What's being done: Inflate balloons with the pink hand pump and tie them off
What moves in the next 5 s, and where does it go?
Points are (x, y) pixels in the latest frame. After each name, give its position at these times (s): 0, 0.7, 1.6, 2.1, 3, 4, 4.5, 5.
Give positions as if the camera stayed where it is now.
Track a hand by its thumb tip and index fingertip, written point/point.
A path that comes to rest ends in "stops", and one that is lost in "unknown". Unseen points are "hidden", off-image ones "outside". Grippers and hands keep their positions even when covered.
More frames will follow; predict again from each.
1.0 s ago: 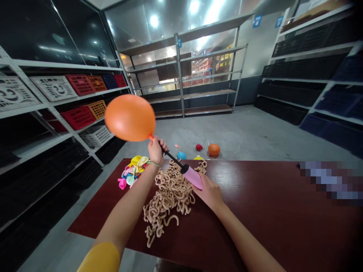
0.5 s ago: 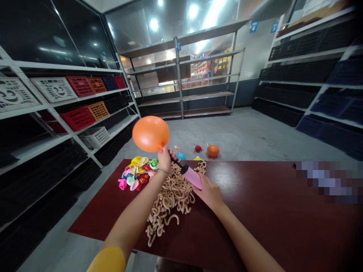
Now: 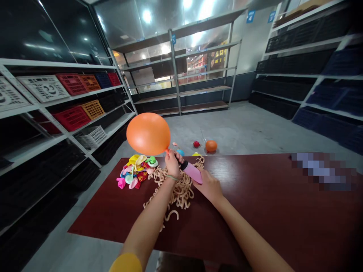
orange balloon: (148, 134) (137, 142) (116, 147) (139, 129) (123, 133) (135, 148) (129, 159) (125, 155)
left hand: (172, 147)/(174, 155) (168, 152)/(168, 158) (150, 148)/(148, 153) (162, 148)/(161, 155) (156, 143)/(157, 150) (171, 148)/(174, 156) (160, 153)/(163, 159) (157, 156)/(159, 161)
right hand: (194, 178)/(196, 169) (196, 179)/(196, 168) (194, 180)/(193, 169) (196, 181)/(195, 171) (195, 179)/(195, 170) (197, 178)/(197, 169) (199, 177)/(198, 167) (204, 174)/(201, 164)

